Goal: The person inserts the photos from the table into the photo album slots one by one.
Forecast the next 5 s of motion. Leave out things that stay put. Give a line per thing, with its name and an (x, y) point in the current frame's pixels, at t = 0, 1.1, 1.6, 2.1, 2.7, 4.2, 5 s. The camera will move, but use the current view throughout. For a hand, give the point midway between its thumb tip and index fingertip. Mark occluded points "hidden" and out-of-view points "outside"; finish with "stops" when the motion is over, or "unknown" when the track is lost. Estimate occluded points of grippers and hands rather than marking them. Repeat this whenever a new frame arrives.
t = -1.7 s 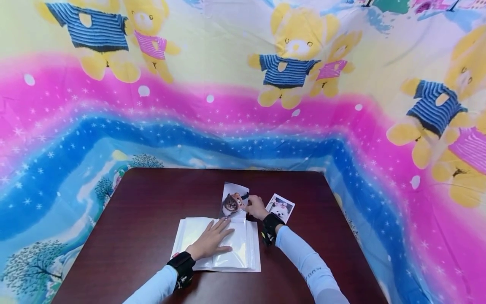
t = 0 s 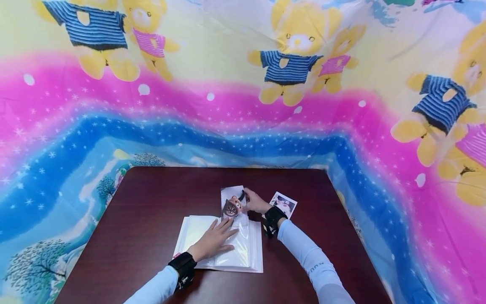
cat photo: (233, 205) (233, 225) (235, 235) hidden hidden hidden hidden
white dog photo: (283, 206) (283, 206) (283, 206) (283, 206) (283, 206) (274, 202) (239, 223)
left hand: (236, 240) (241, 256) (241, 254) (208, 227) (205, 238) (235, 244) (226, 224)
right hand: (241, 200) (238, 207) (239, 216) (219, 217) (243, 221) (284, 204) (249, 222)

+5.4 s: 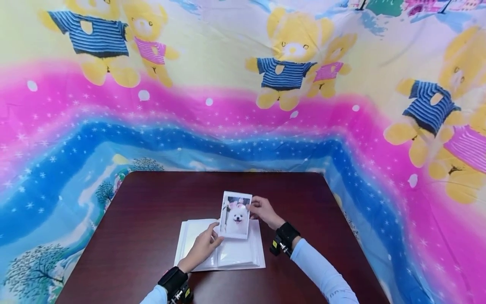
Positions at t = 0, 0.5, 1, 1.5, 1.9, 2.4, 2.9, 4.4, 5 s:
white dog photo: (235, 215) (237, 195) (237, 198) (239, 201) (236, 203) (234, 208) (233, 215) (233, 241) (233, 241)
left hand: (222, 232) (232, 238) (233, 239) (233, 239) (233, 239) (234, 239) (236, 258) (177, 241) (181, 238)
right hand: (248, 206) (250, 191) (249, 194) (250, 196) (247, 194) (241, 194) (238, 197) (242, 235) (242, 234)

